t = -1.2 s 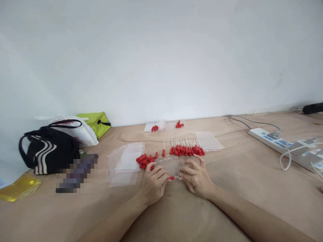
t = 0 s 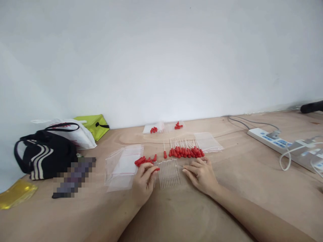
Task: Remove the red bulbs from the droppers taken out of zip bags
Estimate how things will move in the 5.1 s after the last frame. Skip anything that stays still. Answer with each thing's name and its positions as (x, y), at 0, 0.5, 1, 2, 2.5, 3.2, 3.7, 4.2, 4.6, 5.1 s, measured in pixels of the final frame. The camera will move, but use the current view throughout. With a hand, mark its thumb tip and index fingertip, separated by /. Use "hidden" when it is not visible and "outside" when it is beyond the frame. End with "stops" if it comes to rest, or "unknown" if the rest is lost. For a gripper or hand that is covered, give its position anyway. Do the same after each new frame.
red rubber bulb: (157, 170) (145, 152) hidden hidden hidden hidden hidden hidden hidden hidden
red rubber bulb: (165, 155) (165, 155) (165, 155) (161, 175) (170, 177) (169, 183) (141, 159) (139, 154) (143, 152) hidden
clear glass dropper tube: (165, 146) (165, 146) (165, 146) (174, 174) (179, 177) (179, 182) (187, 163) (182, 172) hidden hidden
left hand: (153, 172)/(157, 168) (148, 154)/(146, 152) (160, 151)/(157, 154) (162, 175)/(161, 175) (172, 179)/(173, 174) (168, 181)/(168, 184) (140, 162)/(143, 156) (144, 153)/(141, 154) (147, 149)/(146, 153) (168, 151)/(165, 158)
right hand: (187, 169)/(184, 169) (186, 168)/(181, 168) (183, 168)/(178, 165) (180, 175)/(178, 162) (179, 177)/(177, 177) (181, 180)/(180, 183) (191, 166)/(185, 165) (184, 170)/(181, 170) (185, 169)/(179, 166) (186, 168)/(182, 159)

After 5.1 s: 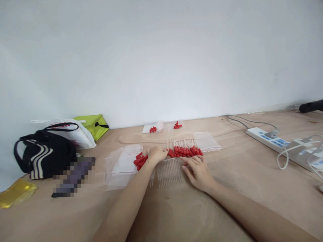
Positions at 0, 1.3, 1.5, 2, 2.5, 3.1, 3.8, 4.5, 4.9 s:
red rubber bulb: (166, 153) (169, 180) (169, 181) (158, 174) (142, 150) (139, 147) (133, 142) stops
clear glass dropper tube: (168, 145) (178, 178) (178, 180) (185, 167) (182, 165) hidden hidden hidden hidden
red rubber bulb: hidden hidden hidden hidden hidden hidden (163, 149) (163, 172) (168, 175)
clear glass dropper tube: hidden hidden hidden hidden hidden hidden (163, 142) (175, 170) (179, 174)
left hand: (167, 150)/(164, 157) (171, 180)/(170, 181) (170, 181)/(169, 183) (159, 174)/(162, 173) (141, 151)/(140, 150) (154, 152)/(152, 156) (164, 149)/(163, 154) (163, 172)/(163, 170) (168, 175)/(168, 175)
right hand: (185, 167)/(180, 159) (182, 177)/(180, 179) (183, 178)/(180, 179) (190, 168)/(187, 169) (190, 165)/(187, 166) (181, 176)/(181, 168) (183, 169)/(182, 165) (181, 177)/(178, 164) (181, 175)/(177, 173)

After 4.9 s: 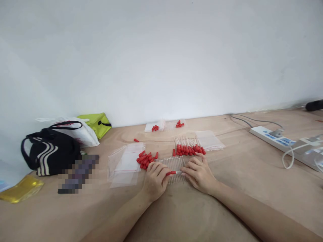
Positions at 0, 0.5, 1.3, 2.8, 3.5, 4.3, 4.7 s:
red rubber bulb: (171, 173) (173, 177) (142, 154) hidden hidden hidden hidden
clear glass dropper tube: (182, 172) (183, 176) (191, 162) hidden hidden hidden hidden
red rubber bulb: (174, 153) (174, 153) (174, 153) (167, 148) (173, 173) (174, 180) (167, 178)
clear glass dropper tube: (174, 144) (174, 144) (174, 144) (171, 139) (184, 172) (183, 180) (191, 168)
left hand: (171, 173)/(171, 173) (174, 176)/(170, 178) (141, 159)/(144, 156) (166, 151)/(164, 153) (174, 175)/(175, 168) (173, 179)/(173, 182) (164, 177)/(166, 176)
right hand: (183, 173)/(180, 171) (186, 175)/(184, 176) (196, 164)/(191, 163) (189, 165)/(187, 161) (185, 172)/(183, 171) (186, 179)/(185, 180) (194, 167)/(191, 169)

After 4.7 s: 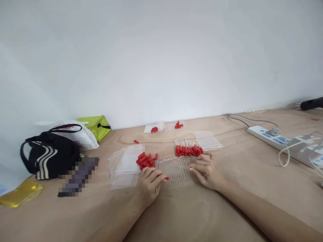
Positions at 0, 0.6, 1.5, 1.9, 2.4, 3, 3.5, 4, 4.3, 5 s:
red rubber bulb: (166, 179) (147, 154) hidden hidden hidden hidden hidden hidden hidden hidden
red rubber bulb: hidden hidden (177, 148) (170, 152) (170, 166) (175, 180) (157, 173) (140, 152) (138, 153) hidden
clear glass dropper tube: hidden hidden (177, 141) (172, 143) (179, 160) (183, 179) (192, 169) (193, 167) hidden hidden
left hand: (164, 178)/(166, 177) (151, 155)/(148, 155) (181, 148)/(175, 152) (168, 149)/(167, 154) (167, 168)/(166, 170) (175, 179)/(175, 180) (156, 174)/(159, 173) (144, 153)/(142, 150) (143, 150)/(142, 154) (161, 155)/(160, 159)
right hand: (193, 168)/(190, 169) (196, 165)/(190, 163) (194, 160)/(192, 161) (194, 159)/(192, 161) (189, 168)/(188, 154) (185, 179)/(183, 178) (195, 168)/(191, 169) (200, 162)/(195, 162) (193, 165)/(190, 163) (194, 165)/(188, 161)

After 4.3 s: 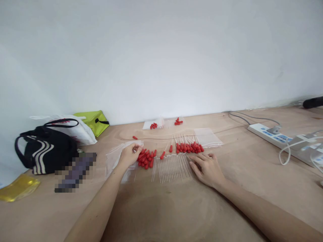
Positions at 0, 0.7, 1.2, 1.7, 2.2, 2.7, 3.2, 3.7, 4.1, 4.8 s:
red rubber bulb: (163, 155) (161, 154) (170, 171) (173, 178) (173, 179) (174, 181) (161, 170) (136, 152) (139, 153) hidden
clear glass dropper tube: (167, 146) (164, 144) (181, 168) (182, 178) (183, 179) (185, 179) (193, 167) (192, 158) (191, 165) hidden
left hand: (142, 147)/(140, 150) (160, 152)/(158, 156) (168, 172)/(167, 173) (173, 177)/(172, 177) (169, 178)/(169, 181) (170, 180)/(170, 186) (163, 172)/(161, 184) (138, 152)/(136, 148) (145, 152)/(142, 149) (173, 149)/(168, 152)
right hand: (192, 162)/(188, 159) (192, 162)/(187, 158) (185, 175)/(181, 163) (185, 177)/(181, 177) (186, 179)/(183, 179) (190, 178)/(185, 179) (196, 170)/(192, 173) (198, 158)/(192, 156) (193, 164)/(189, 160) (188, 168)/(187, 159)

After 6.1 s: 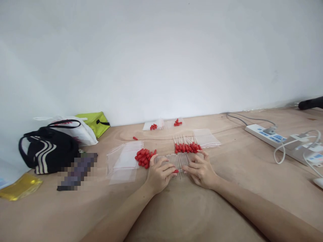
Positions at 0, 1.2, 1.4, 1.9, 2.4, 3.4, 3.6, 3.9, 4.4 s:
red rubber bulb: (175, 171) (156, 173) (144, 159) (148, 152) hidden hidden hidden hidden hidden
clear glass dropper tube: (183, 171) (191, 163) (193, 157) (192, 164) hidden hidden hidden hidden hidden
red rubber bulb: hidden hidden hidden (176, 149) (176, 149) (164, 167) (168, 167) (171, 171) (174, 175)
clear glass dropper tube: hidden hidden hidden (175, 140) (175, 140) (175, 161) (179, 165) (181, 170) (182, 174)
left hand: (177, 173)/(178, 172) (155, 174)/(159, 172) (145, 163)/(148, 157) (152, 151)/(149, 147) (175, 151)/(172, 151) (166, 168)/(163, 168) (171, 169)/(168, 169) (173, 171)/(171, 172) (175, 177)/(176, 176)
right hand: (186, 171)/(182, 170) (197, 162)/(192, 161) (199, 158)/(193, 156) (195, 160)/(190, 157) (192, 160)/(190, 156) (192, 161)/(188, 151) (184, 170)/(181, 162) (182, 172)/(179, 168) (184, 174)/(182, 175)

